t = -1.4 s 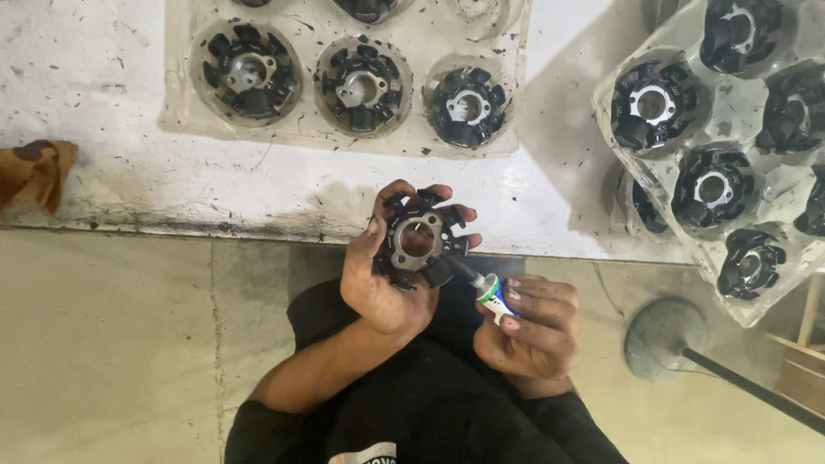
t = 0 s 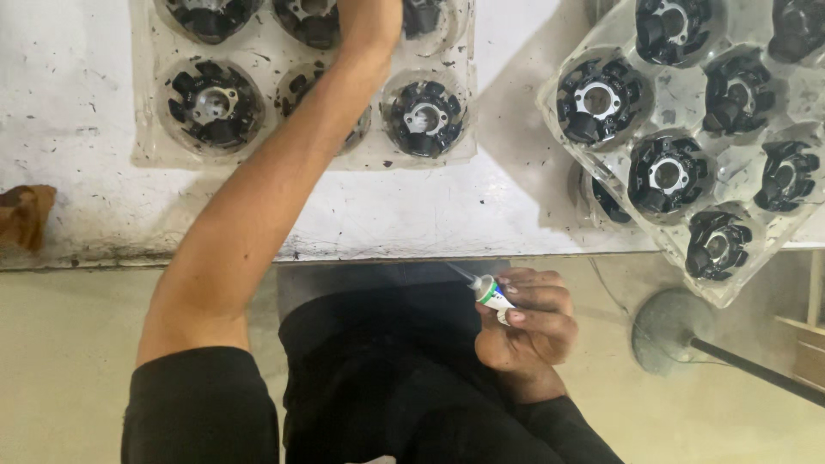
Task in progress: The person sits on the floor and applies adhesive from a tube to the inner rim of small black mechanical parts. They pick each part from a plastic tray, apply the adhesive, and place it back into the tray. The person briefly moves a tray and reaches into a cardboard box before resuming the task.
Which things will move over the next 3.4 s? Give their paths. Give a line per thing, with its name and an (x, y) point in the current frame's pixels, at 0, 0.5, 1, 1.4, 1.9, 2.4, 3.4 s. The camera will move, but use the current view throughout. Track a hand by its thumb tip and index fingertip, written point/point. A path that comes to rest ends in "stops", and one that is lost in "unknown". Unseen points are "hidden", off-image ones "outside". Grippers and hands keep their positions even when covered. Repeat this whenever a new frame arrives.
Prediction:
adhesive tube with nozzle: (490, 291) (485, 241) (522, 207) (438, 250) (423, 326) (418, 324) (435, 311)
black ring-shaped stator core: hidden hidden outside (276, 219) (318, 306) (331, 294) (345, 272)
right hand: (485, 294)/(522, 312) (485, 250)/(514, 255) (513, 223)/(552, 211) (437, 264)/(469, 262) (427, 328)/(446, 347) (422, 323)/(432, 348) (429, 310)/(454, 332)

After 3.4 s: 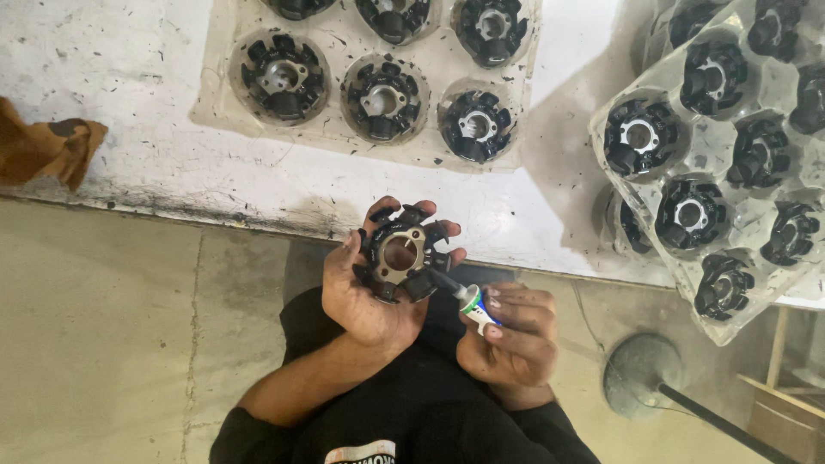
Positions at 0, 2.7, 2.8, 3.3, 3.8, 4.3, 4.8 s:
adhesive tube with nozzle: (474, 304) (460, 207) (464, 211) (457, 257) (448, 294) (454, 293) (462, 288)
black ring-shaped stator core: hidden outside outside (357, 177) (407, 236) stops
left hand: (348, 235)/(395, 201) outside outside (327, 197)/(355, 125) (370, 250)/(417, 210) (371, 240)/(419, 206) (361, 228)/(408, 203)
right hand: (466, 303)/(495, 324) (457, 215)/(477, 220) (457, 214)/(481, 221) (450, 263)/(480, 275) (456, 301)/(466, 315) (461, 302)/(468, 314) (471, 298)/(480, 308)

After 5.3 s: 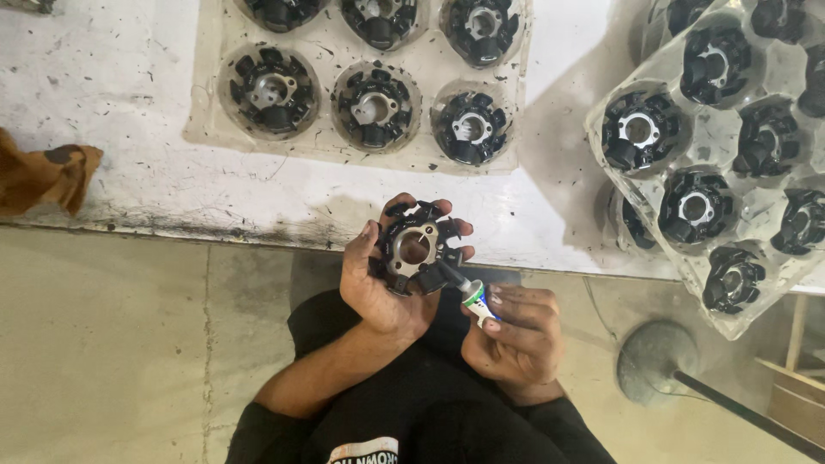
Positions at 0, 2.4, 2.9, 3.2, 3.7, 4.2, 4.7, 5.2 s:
adhesive tube with nozzle: (476, 299) (504, 207) (449, 240) (429, 286) (428, 309) (433, 308) (442, 305) (449, 299)
black ring-shaped stator core: hidden hidden (326, 184) (349, 228) (383, 257) (387, 254) (375, 253) (390, 252)
right hand: (474, 301)/(497, 321) (499, 210)/(518, 219) (458, 250)/(479, 248) (428, 290)/(450, 304) (430, 312)/(442, 329) (435, 311)/(447, 328) (441, 307)/(457, 325) (449, 306)/(465, 320)

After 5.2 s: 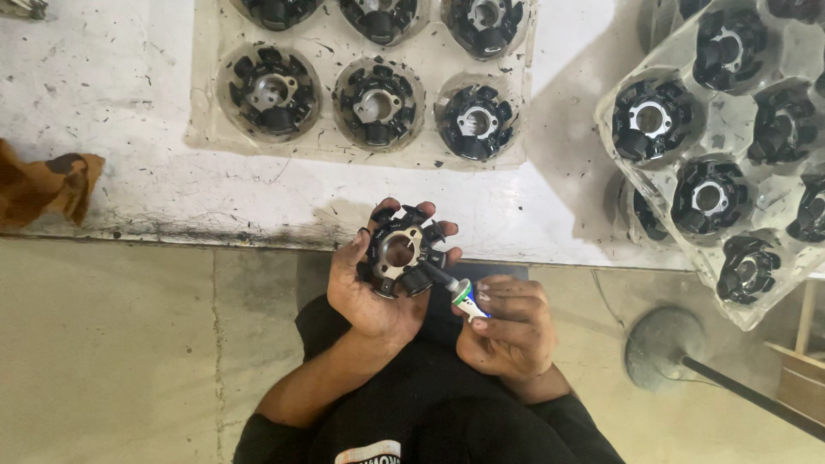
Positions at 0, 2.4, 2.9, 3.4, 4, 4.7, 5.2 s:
adhesive tube with nozzle: (465, 298) (526, 182) (524, 187) (526, 204) (488, 246) (473, 289) (471, 287)
black ring-shaped stator core: (401, 250) outside stops
black ring-shaped stator core: hidden hidden hidden hidden (401, 173) (433, 234) (422, 231)
right hand: (465, 304)/(483, 319) (520, 189)/(540, 188) (519, 192)/(538, 193) (521, 211)/(544, 215) (484, 251)/(510, 265) (472, 292)/(490, 310) (472, 288)/(486, 307)

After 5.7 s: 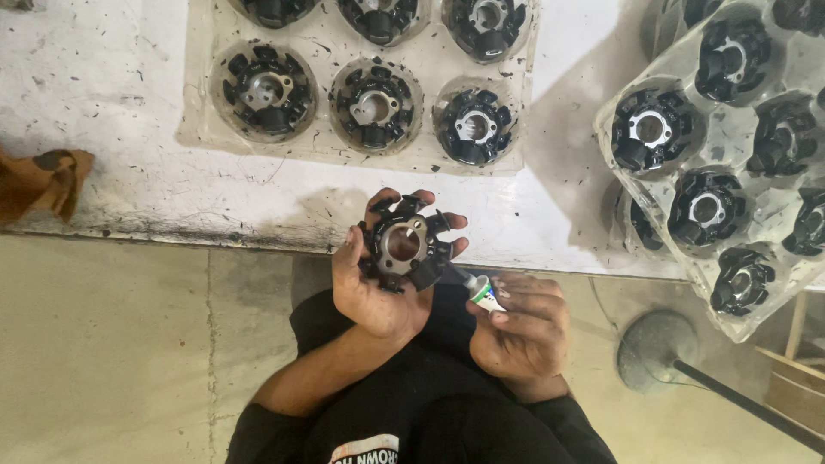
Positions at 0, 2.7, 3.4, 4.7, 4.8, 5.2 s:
adhesive tube with nozzle: (483, 293) (521, 207) (492, 294) (474, 322) (475, 321) (495, 314)
black ring-shaped stator core: hidden hidden (428, 247) (430, 270) (427, 271) (423, 261)
right hand: (474, 293)/(501, 313) (512, 213)/(534, 223) (497, 298)/(524, 305) (475, 320)/(498, 336) (475, 320)/(499, 336) (483, 315)/(522, 328)

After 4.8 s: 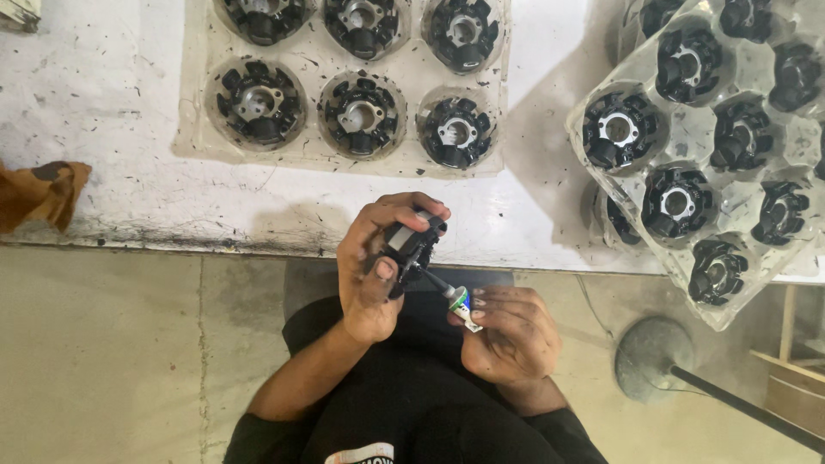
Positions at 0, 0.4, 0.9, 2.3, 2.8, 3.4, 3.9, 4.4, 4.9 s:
adhesive tube with nozzle: (459, 303) (477, 295) (470, 292) (496, 206) (499, 212) (504, 244) (492, 285) (471, 305) (472, 300)
black ring-shaped stator core: outside outside outside outside outside outside (407, 225) (435, 253) (437, 247)
left hand: (386, 260)/(417, 222) (358, 234)/(403, 197) (366, 227)/(409, 199) unknown
right hand: (459, 303)/(481, 314) (466, 297)/(503, 305) (464, 291)/(494, 301) (485, 213)/(511, 212) (490, 216)/(511, 219) (497, 243)/(521, 255) (483, 295)/(517, 296) (460, 308)/(492, 317) (471, 300)/(495, 311)

